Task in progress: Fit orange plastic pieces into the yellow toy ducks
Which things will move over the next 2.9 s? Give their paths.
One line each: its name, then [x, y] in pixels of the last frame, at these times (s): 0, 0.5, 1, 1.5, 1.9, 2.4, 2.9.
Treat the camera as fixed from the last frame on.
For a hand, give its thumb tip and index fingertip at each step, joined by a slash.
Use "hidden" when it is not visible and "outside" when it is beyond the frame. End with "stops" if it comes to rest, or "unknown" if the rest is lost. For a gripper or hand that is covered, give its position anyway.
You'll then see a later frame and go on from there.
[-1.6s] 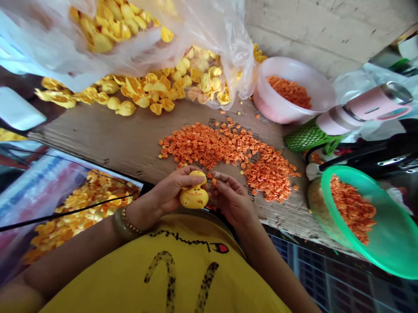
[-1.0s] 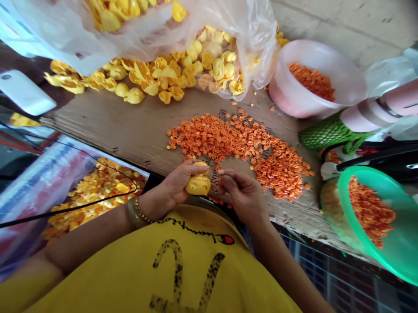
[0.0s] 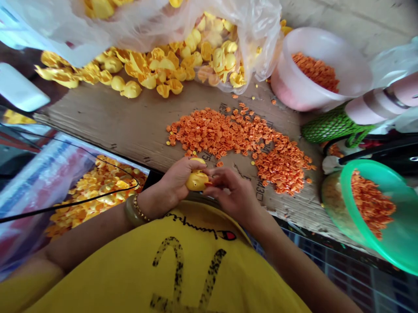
yellow toy duck shell: [197, 178] [202, 177] [206, 176] [209, 185] [210, 188] [207, 189] [213, 186]
left hand: [208, 169]/[203, 166] [218, 158]/[204, 159] [211, 160]/[212, 161] [214, 167]/[223, 171] [216, 170]/[219, 176] [213, 173]/[213, 178] [222, 171]/[223, 178]
right hand: [213, 183]/[210, 181] [206, 189]/[211, 203] [261, 180]/[258, 189] [258, 179]/[260, 180] [227, 188]/[216, 190] [217, 194]/[207, 193] [215, 197]/[215, 209]

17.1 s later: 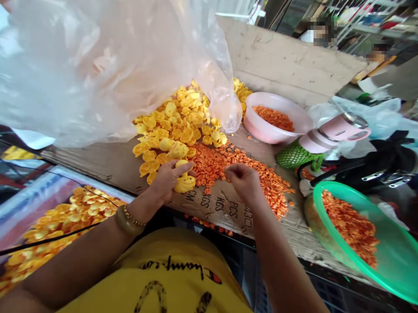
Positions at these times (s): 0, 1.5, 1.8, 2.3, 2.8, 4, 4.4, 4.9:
yellow toy duck shell: [184, 179] [188, 203] [190, 202] [191, 210] [185, 200] [186, 206] [188, 201] [179, 211]
left hand: [194, 164]/[190, 167] [192, 184]/[194, 187] [193, 184]/[195, 188] [202, 188]/[201, 195] [188, 182]/[195, 187] [191, 186]/[191, 193] [193, 184]/[196, 190] [178, 200]/[184, 199]
right hand: [221, 171]/[221, 174] [204, 212]/[199, 211] [203, 211]/[207, 225] [193, 225]/[200, 240] [208, 185]/[206, 185] [197, 213]/[190, 211] [193, 212]/[194, 224] [180, 215]/[187, 228]

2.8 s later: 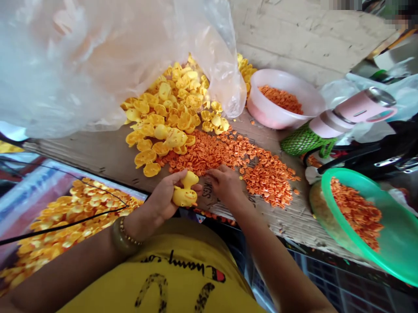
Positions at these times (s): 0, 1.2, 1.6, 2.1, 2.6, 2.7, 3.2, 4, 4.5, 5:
yellow toy duck shell: [185, 192] [186, 198] [189, 193] [179, 204] hidden hidden hidden hidden hidden hidden
yellow toy duck shell: [148, 162] [148, 162] [148, 162] [148, 162] [151, 158] [160, 174] [179, 207] [188, 194] [191, 193] [186, 193]
small orange plastic piece: hidden hidden hidden hidden hidden hidden hidden [211, 181] [204, 195] [195, 201]
left hand: [188, 172]/[196, 178] [191, 177]/[191, 184] [193, 175]/[197, 181] [177, 192]/[184, 191] [116, 233]/[120, 231] [127, 228]/[131, 221] [193, 200]/[192, 196] [192, 176]/[197, 180] [194, 176]/[195, 180] [191, 174]/[190, 180]
right hand: [210, 175]/[207, 175] [198, 205]/[191, 203] [194, 204]/[195, 216] [180, 208]/[189, 221] [156, 169]/[158, 166] [165, 183]/[168, 180] [216, 173]/[209, 174] [215, 188]/[213, 185] [206, 197]/[208, 198] [203, 202]/[199, 206]

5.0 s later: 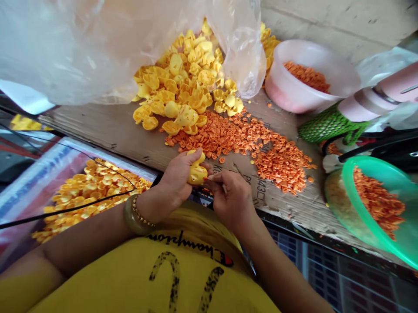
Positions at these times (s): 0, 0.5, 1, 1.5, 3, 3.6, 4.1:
yellow toy duck shell: [197, 170] [195, 171] [204, 170] [202, 176] [203, 179] [206, 182] [205, 182]
left hand: [203, 152]/[202, 158] [207, 154]/[202, 158] [214, 153]/[209, 160] [204, 157]/[207, 161] [206, 164]/[215, 168] [209, 167]/[211, 171] [211, 170]/[211, 172]
right hand: [214, 181]/[210, 184] [213, 179]/[209, 182] [200, 187]/[203, 201] [249, 148]/[249, 152] [238, 150]/[239, 152] [219, 185]/[209, 183] [215, 192]/[203, 188]

